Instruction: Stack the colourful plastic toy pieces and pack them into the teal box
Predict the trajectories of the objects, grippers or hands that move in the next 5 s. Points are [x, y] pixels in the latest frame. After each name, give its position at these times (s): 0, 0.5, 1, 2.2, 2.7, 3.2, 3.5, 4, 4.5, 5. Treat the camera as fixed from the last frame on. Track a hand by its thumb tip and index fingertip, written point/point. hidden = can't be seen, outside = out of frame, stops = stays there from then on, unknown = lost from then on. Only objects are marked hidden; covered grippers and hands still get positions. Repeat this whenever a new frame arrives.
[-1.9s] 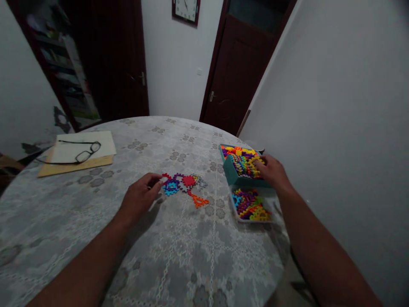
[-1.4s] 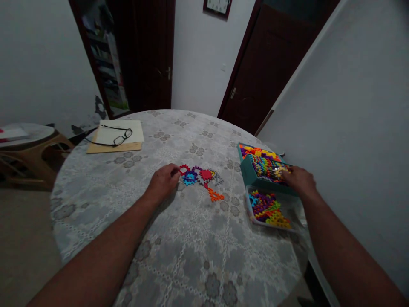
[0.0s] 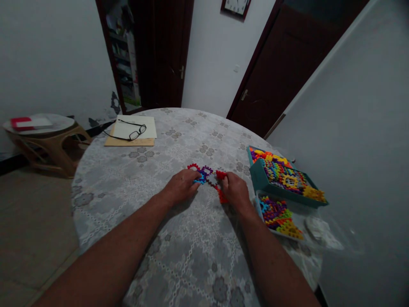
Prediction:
solid red square toy piece: [220, 176] [204, 190] [204, 195] [205, 196] [204, 196] [204, 198] [199, 190] [202, 200] [202, 199] [202, 202]
grey square toy piece: [225, 177] [225, 177] hidden [225, 174] [204, 187] [203, 193] [199, 184] [202, 194] hidden hidden
left hand: [198, 184]/[202, 180] [199, 189]/[201, 189] [201, 195]/[198, 195] [200, 198]/[201, 195] [198, 197]/[203, 189] [199, 197]/[200, 194] [195, 192]/[193, 190] [196, 200]/[196, 197] [193, 200]/[197, 193] [192, 201]/[198, 195]
right hand: [226, 178]/[223, 179] [211, 185]/[207, 182] [218, 183]/[216, 182] [225, 180]/[223, 178] [211, 190]/[207, 193] [215, 182]/[210, 184] [217, 182]/[213, 179] [205, 187]/[202, 180] [212, 186]/[211, 191] [210, 186]/[202, 183]

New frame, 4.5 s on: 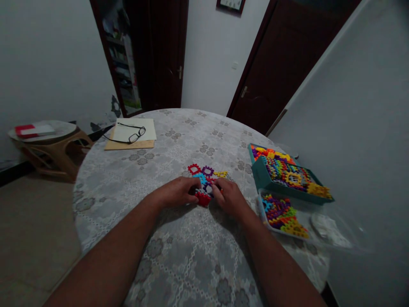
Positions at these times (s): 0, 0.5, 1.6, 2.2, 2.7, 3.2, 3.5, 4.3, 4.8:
solid red square toy piece: [203, 200] [203, 203] [202, 198] [203, 194] [204, 195] [202, 195] [203, 194] [202, 195] [201, 189]
blue square toy piece: [200, 177] [200, 177] [206, 186] [202, 185] [202, 186] [200, 186] [200, 185] hidden hidden
purple square toy frame: [208, 171] [208, 171] [208, 171] [208, 171] [208, 171] [208, 171] [203, 177] [195, 184] [205, 182]
left hand: [194, 201]/[198, 194] [194, 201]/[199, 196] [195, 198]/[199, 193] [195, 195]/[203, 181] [196, 195]/[201, 191] [195, 196]/[198, 191] [195, 196]/[200, 190] [195, 194]/[199, 190] [199, 191]/[203, 188]
right hand: [213, 186]/[213, 191] [211, 186]/[203, 183] [208, 195]/[206, 189] [209, 185]/[207, 190] [214, 182]/[209, 180] [211, 176]/[211, 173] [211, 180]/[208, 180] [207, 185]/[203, 188] [201, 192]/[201, 186]

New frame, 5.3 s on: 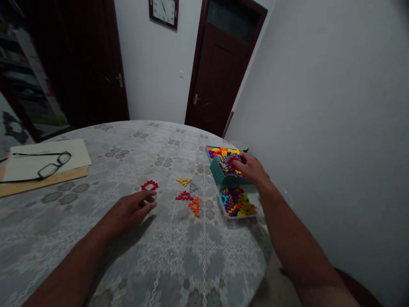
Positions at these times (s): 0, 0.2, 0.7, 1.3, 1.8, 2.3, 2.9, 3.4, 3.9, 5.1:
solid red square toy piece: [234, 163] [240, 170] [238, 176] [236, 185] [236, 185] [236, 185] [236, 185] [236, 185] [233, 188] [235, 166]
red square toy frame: [150, 186] [150, 186] [150, 186] [150, 188] [152, 188] [192, 211] [235, 165] stops
left hand: [157, 203]/[156, 200] [154, 199]/[152, 199] [146, 194]/[144, 192] [148, 197]/[149, 185] [155, 191]/[149, 189] [189, 209]/[182, 213] [168, 197]/[165, 199] [168, 197]/[166, 199] [167, 198]/[165, 200] [164, 197]/[165, 198]
right hand: [233, 161]/[233, 159] [240, 167]/[239, 167] [242, 170]/[240, 166] [202, 207]/[197, 204] [176, 240]/[169, 237] [196, 212]/[189, 203] [240, 161]/[237, 155] [239, 184]/[240, 184] [237, 186]/[238, 187] [213, 184]/[210, 180]

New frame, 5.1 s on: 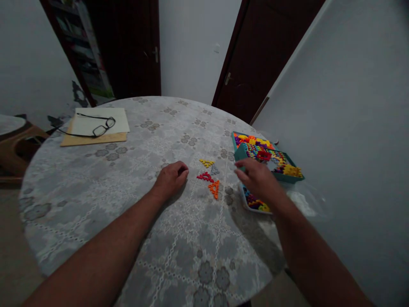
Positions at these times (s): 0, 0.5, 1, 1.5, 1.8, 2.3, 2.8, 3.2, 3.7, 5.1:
orange triangle toy piece: [214, 189] [214, 195] [213, 200] [210, 201] [206, 190] [197, 182] [198, 185] stops
red triangle toy piece: [205, 177] [205, 177] [205, 177] [205, 177] [205, 177] [203, 177] [206, 178] [200, 183] [200, 183] hidden
grey triangle toy piece: [214, 171] [214, 171] [214, 171] [214, 171] [214, 171] [214, 171] [214, 171] [214, 171] [211, 174] [198, 180]
left hand: [186, 173]/[187, 174] [198, 192]/[197, 188] [201, 197]/[200, 193] [200, 194]/[201, 190] [201, 194]/[201, 192] [190, 182]/[191, 184] [189, 183]/[192, 184] [193, 186]/[194, 187] [194, 187]/[197, 185] [194, 186]/[198, 180]
right hand: [237, 170]/[234, 166] [216, 192]/[214, 192] [217, 203]/[215, 198] [212, 206]/[208, 197] [203, 198]/[204, 189] [205, 180]/[205, 176] [207, 182]/[206, 179] [205, 185]/[200, 185] [212, 180]/[211, 177] [207, 186]/[201, 181]

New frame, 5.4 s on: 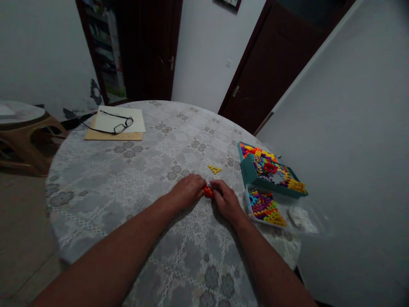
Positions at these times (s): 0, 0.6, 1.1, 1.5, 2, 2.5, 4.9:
orange triangle toy piece: [208, 193] [207, 190] [206, 190] [203, 187] [238, 185] [259, 191] [259, 191]
yellow triangle toy piece: [215, 170] [211, 170] [204, 184] [205, 182] hidden hidden hidden
left hand: [203, 191]/[203, 190] [202, 189]/[202, 188] [202, 189]/[204, 185] [203, 188]/[206, 184] [208, 185]/[206, 181] [207, 187]/[204, 185] unknown
right hand: [215, 190]/[209, 183] [214, 174]/[211, 173] [211, 182]/[210, 192] [205, 192]/[203, 183] [242, 191]/[242, 182] [289, 208]/[285, 199] [192, 202]/[188, 186]

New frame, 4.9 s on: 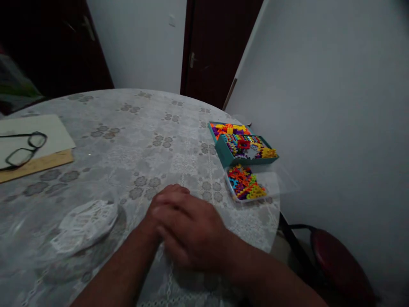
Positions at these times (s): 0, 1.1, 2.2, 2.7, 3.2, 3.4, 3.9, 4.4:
clear plastic container: [251, 182] [251, 182] [158, 169] [187, 179] [201, 173] [224, 150] [252, 195] [253, 191]
heap of colourful triangle toy pieces: [245, 184] [245, 184] [150, 166] [170, 166] [166, 162] stops
right hand: [161, 235]/[149, 219] [248, 214]/[243, 218] [188, 166]/[196, 175] [191, 164]/[193, 165] [212, 157]/[211, 165] [256, 173]/[246, 171] [290, 203]/[287, 206] [284, 201]/[279, 201]

